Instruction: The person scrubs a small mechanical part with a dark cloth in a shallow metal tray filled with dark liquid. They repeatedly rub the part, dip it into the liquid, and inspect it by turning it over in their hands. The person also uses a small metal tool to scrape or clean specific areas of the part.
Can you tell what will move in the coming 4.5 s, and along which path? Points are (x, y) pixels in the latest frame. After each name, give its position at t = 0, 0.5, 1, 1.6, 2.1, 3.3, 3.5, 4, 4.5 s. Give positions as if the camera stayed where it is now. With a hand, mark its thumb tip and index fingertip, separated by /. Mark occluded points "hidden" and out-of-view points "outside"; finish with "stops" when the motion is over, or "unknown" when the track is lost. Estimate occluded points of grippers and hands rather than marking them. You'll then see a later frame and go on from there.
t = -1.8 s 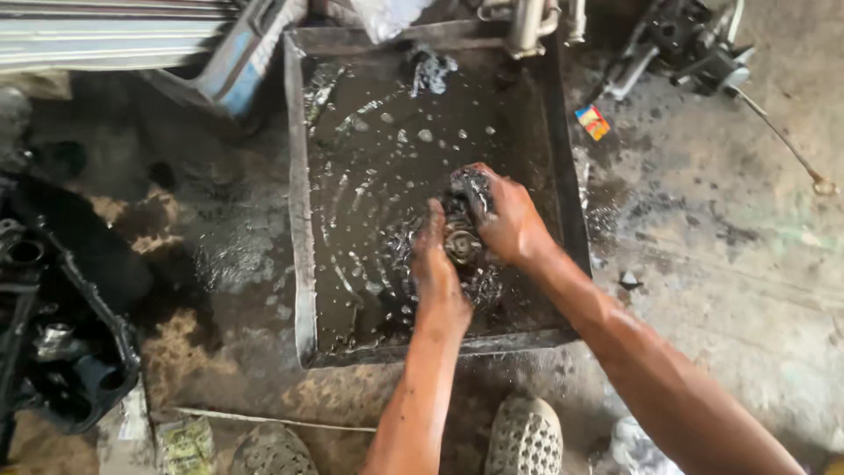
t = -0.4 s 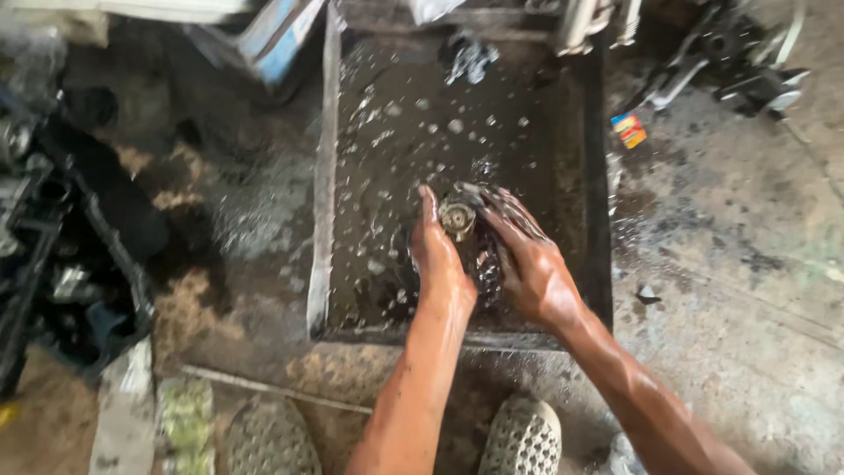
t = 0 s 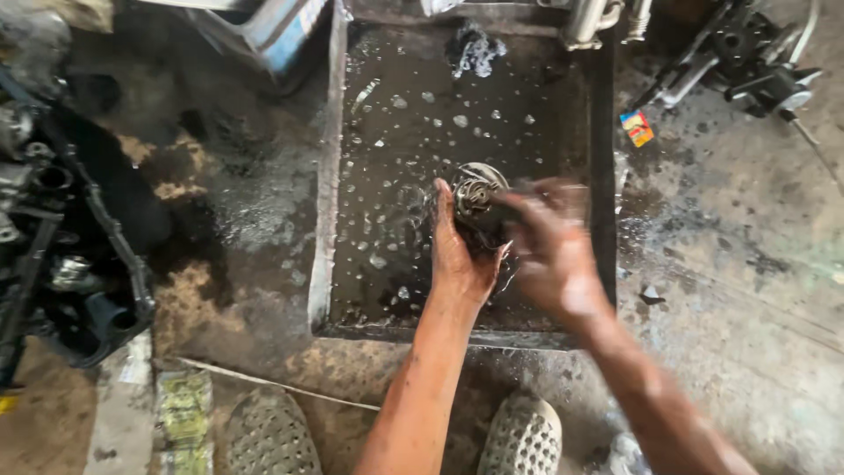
round metal pump part: (477, 201) (468, 202) (474, 215) (457, 194) (459, 225) (470, 232) (474, 215) (464, 224) (483, 220)
dark scrubbing cloth: (525, 211) (492, 232) (513, 229) (478, 215) (492, 146) (490, 224) (490, 203) (476, 216) (495, 191)
left hand: (435, 185)/(479, 182) (444, 193)/(459, 196) (453, 195)/(448, 203) (455, 185)/(453, 179) (424, 202)/(434, 187) (449, 210)/(456, 199) (452, 197)/(453, 191) (450, 198)/(458, 195) (468, 205)/(458, 179)
right hand: (515, 229)/(504, 193) (495, 237)/(494, 221) (505, 230)/(530, 205) (476, 223)/(468, 203) (492, 168)/(495, 141) (495, 245)/(487, 206) (493, 218)/(490, 190) (482, 241)/(478, 211) (496, 195)/(489, 188)

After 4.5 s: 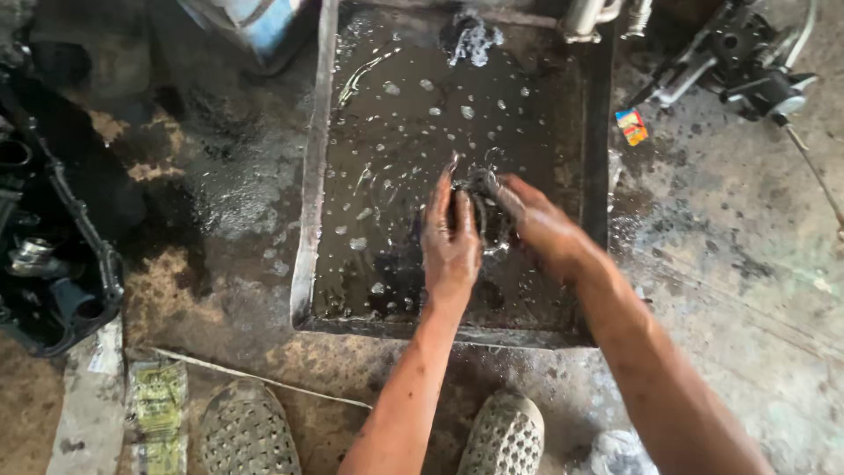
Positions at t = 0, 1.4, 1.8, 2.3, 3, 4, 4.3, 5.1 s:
round metal pump part: (477, 218) (443, 194) (444, 214) (467, 221) (457, 222) (458, 224) (459, 225) (468, 240)
dark scrubbing cloth: (491, 187) (459, 205) (465, 201) (498, 185) (511, 225) (474, 215) (506, 212) (502, 186)
left hand: (462, 202)/(453, 174) (427, 180)/(430, 179) (429, 192)/(432, 187) (439, 194)/(458, 192) (425, 205)/(447, 200) (436, 197)/(457, 195) (418, 192)/(464, 194) (451, 233)/(463, 220)
right hand: (491, 192)/(484, 183) (474, 226)/(473, 189) (472, 212)/(471, 185) (501, 189)/(501, 167) (513, 239)/(512, 216) (488, 221)/(484, 210) (497, 216)/(500, 193) (498, 194)/(498, 174)

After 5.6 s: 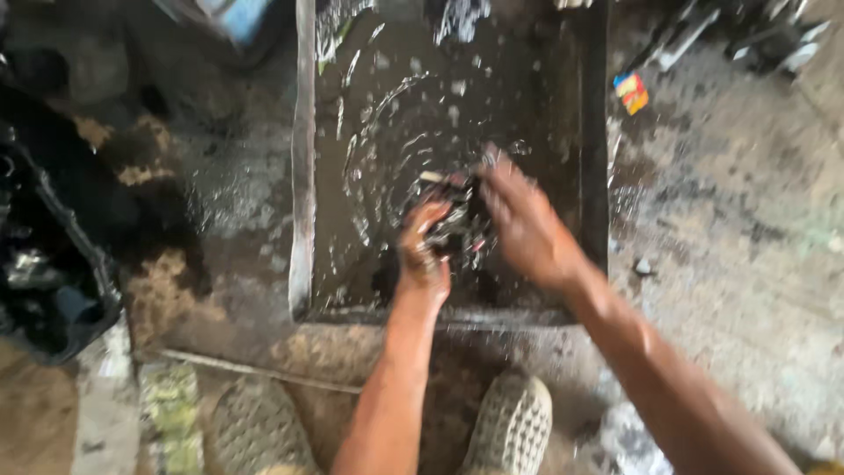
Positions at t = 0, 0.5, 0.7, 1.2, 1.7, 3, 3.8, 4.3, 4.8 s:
round metal pump part: (455, 218) (448, 226) (432, 218) (445, 209) (446, 209) (432, 212) (436, 199) (432, 187) (430, 193)
dark scrubbing cloth: (485, 178) (468, 160) (478, 139) (479, 164) (501, 153) (472, 222) (485, 153) (519, 203) (460, 205)
left hand: (437, 196)/(451, 191) (409, 213)/(435, 206) (390, 207)/(425, 190) (407, 180)/(445, 176) (403, 191)/(456, 183) (400, 203)/(430, 192) (391, 194)/(437, 178) (395, 173)/(429, 170) (394, 180)/(434, 179)
right hand: (489, 187)/(482, 166) (469, 149)/(469, 135) (470, 169)/(470, 137) (471, 166)/(474, 146) (497, 155)/(500, 140) (465, 221)/(461, 195) (483, 177)/(492, 142) (514, 230)/(515, 185) (476, 231)/(462, 198)

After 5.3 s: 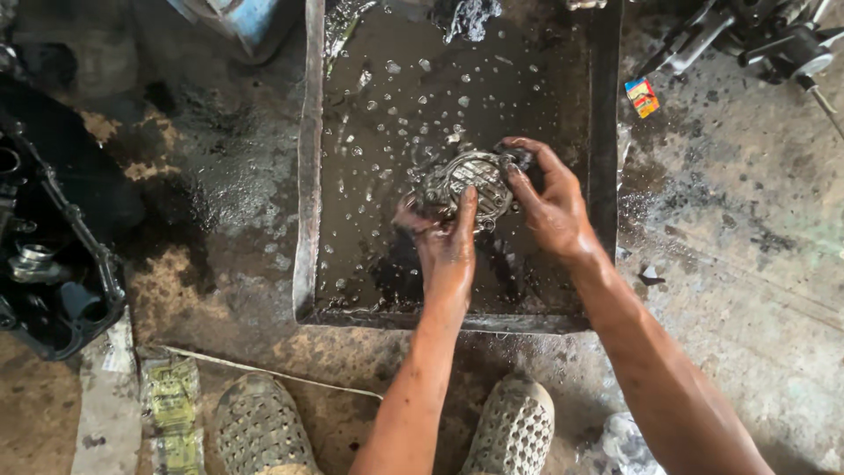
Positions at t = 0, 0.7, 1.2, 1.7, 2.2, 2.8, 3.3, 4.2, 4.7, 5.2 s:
round metal pump part: (472, 189) (418, 201) (439, 215) (436, 204) (426, 199) (445, 202) (459, 198) (441, 221) (444, 207) (445, 222)
dark scrubbing cloth: (516, 158) (498, 180) (455, 199) (460, 198) (448, 209) (472, 225) (503, 184) (496, 181) (503, 194) (456, 188)
left hand: (469, 197)/(417, 192) (391, 180)/(414, 177) (414, 185)/(450, 184) (412, 183)/(430, 184) (422, 183)/(431, 189) (433, 186)/(411, 198) (460, 187)/(442, 171) (455, 194)/(440, 205) (391, 185)/(424, 188) (427, 196)/(430, 192)
right hand: (503, 171)/(502, 143) (495, 218)/(493, 180) (469, 213)/(463, 178) (461, 213)/(460, 182) (453, 216)/(457, 189) (465, 224)/(468, 203) (506, 169)/(497, 171) (491, 177)/(494, 164) (516, 221)/(509, 183) (486, 202)/(456, 167)

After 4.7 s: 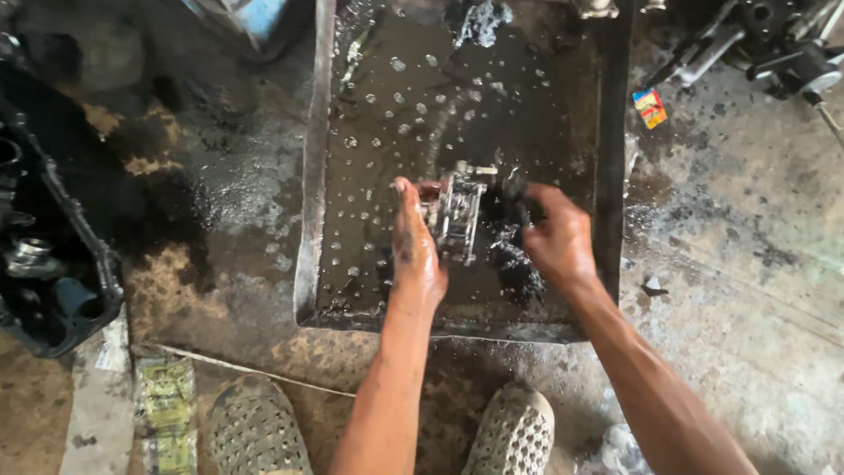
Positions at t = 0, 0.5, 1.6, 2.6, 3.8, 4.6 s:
round metal pump part: (456, 214) (456, 229) (470, 224) (462, 221) (444, 216) (445, 201)
dark scrubbing cloth: (514, 202) (471, 195) (510, 201) (519, 201) (501, 159) (488, 185)
left hand: (404, 190)/(437, 193) (439, 201)/(442, 198) (424, 184)/(432, 199) (426, 198)/(450, 190) (400, 204)/(438, 202) (402, 196)/(445, 173)
right hand: (527, 229)/(520, 191) (501, 210)/(473, 174) (481, 198)/(489, 183) (519, 221)/(530, 182) (515, 172)/(506, 148) (485, 194)/(489, 170)

